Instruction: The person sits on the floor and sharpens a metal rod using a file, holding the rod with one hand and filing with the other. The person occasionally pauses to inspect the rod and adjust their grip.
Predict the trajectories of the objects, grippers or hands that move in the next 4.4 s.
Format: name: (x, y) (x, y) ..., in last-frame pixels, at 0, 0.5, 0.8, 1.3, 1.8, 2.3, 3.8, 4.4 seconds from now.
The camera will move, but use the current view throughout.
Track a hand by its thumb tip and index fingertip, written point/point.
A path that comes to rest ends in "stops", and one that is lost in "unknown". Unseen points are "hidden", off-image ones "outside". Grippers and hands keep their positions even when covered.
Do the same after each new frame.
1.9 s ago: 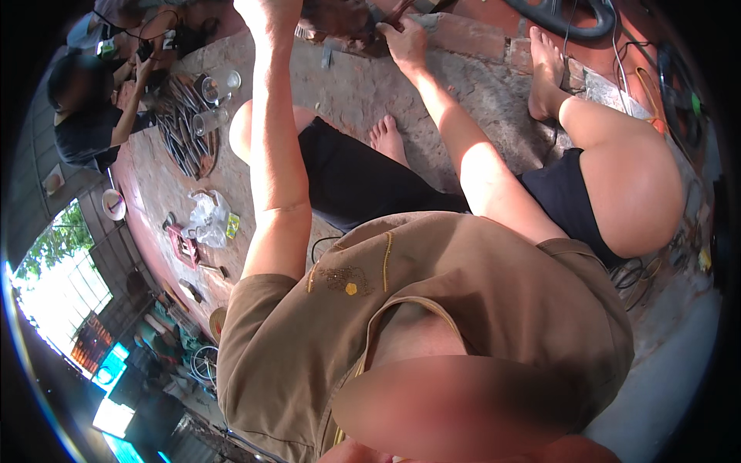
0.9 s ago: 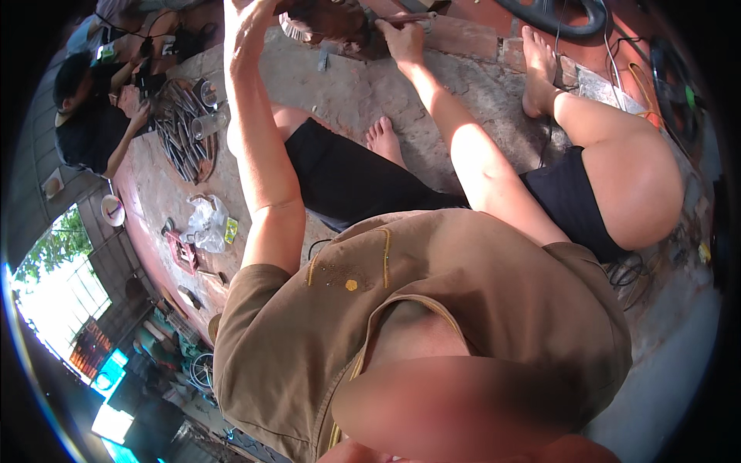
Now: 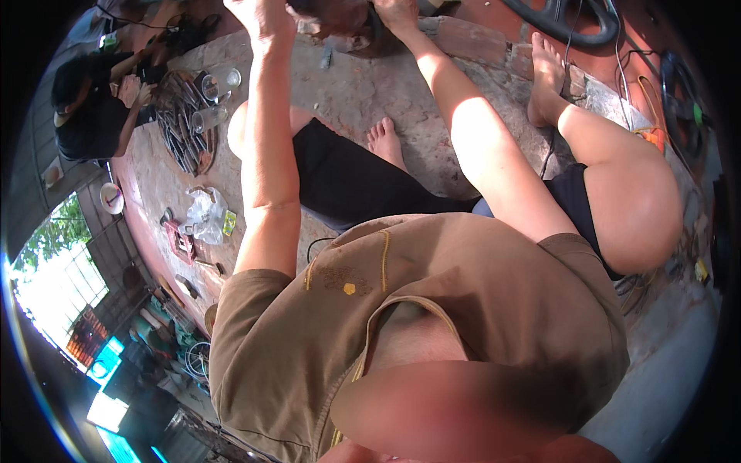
dark carved wooden statue: (332, 16) (325, 23) (358, 9) (354, 17) (333, 25) (352, 16) (338, 19) (336, 21)
slim reddish-brown file tool: (403, 18) (399, 16) (440, 15) (417, 10) (394, 4) outside outside outside
right hand: outside (391, 28)/(399, 32) (390, 16)/(393, 21) (393, 22)/(403, 24) (369, 17)/(380, 12) outside/(388, 2) outside outside

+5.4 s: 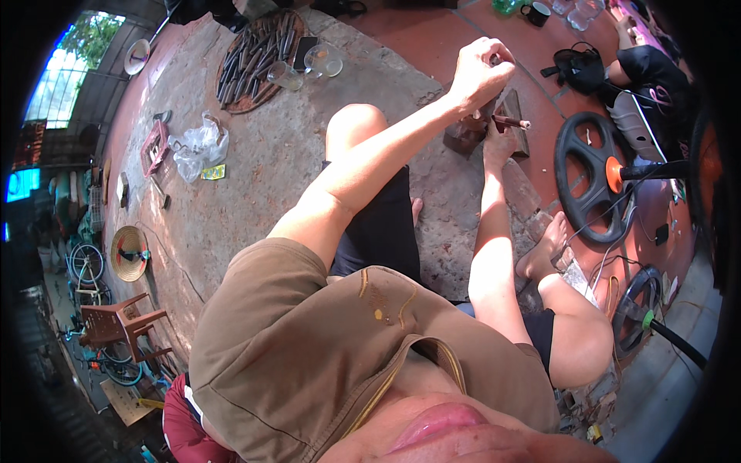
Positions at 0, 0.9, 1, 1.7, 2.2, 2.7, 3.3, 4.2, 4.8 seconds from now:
slim reddish-brown file tool: (509, 123) (516, 128) (518, 131) (512, 134) (508, 124) (513, 130) (505, 171) (512, 178) (509, 179)
left hand: (513, 68)/(510, 62) (513, 67)/(511, 62) (512, 67)/(509, 61) (513, 67)/(510, 61) (515, 67)/(511, 61) (514, 69)/(510, 61) (504, 54)/(502, 54) (514, 57)/(514, 56) (515, 53)/(515, 53)
right hand: (492, 117)/(495, 119) (497, 120)/(498, 122) (495, 120)/(495, 122) (490, 125)/(491, 124) (492, 120)/(495, 121) (491, 122)/(496, 124) (488, 158)/(489, 159) (494, 167)/(497, 164) (493, 168)/(493, 167)

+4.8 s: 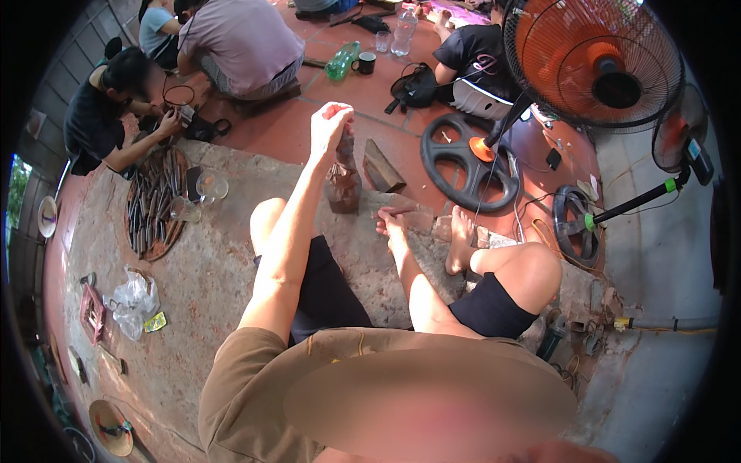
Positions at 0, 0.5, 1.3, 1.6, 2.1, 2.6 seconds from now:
dark carved wooden statue: (343, 174) (350, 177) (367, 179) (363, 180) (361, 180) (339, 186)
slim reddish-brown file tool: (397, 211) (396, 211) (412, 208) stops
left hand: (350, 112)/(350, 111) (365, 116)/(365, 116) (407, 150)/(401, 142) (401, 146)/(395, 138) (398, 137)/(386, 135) (352, 122)/(349, 123)

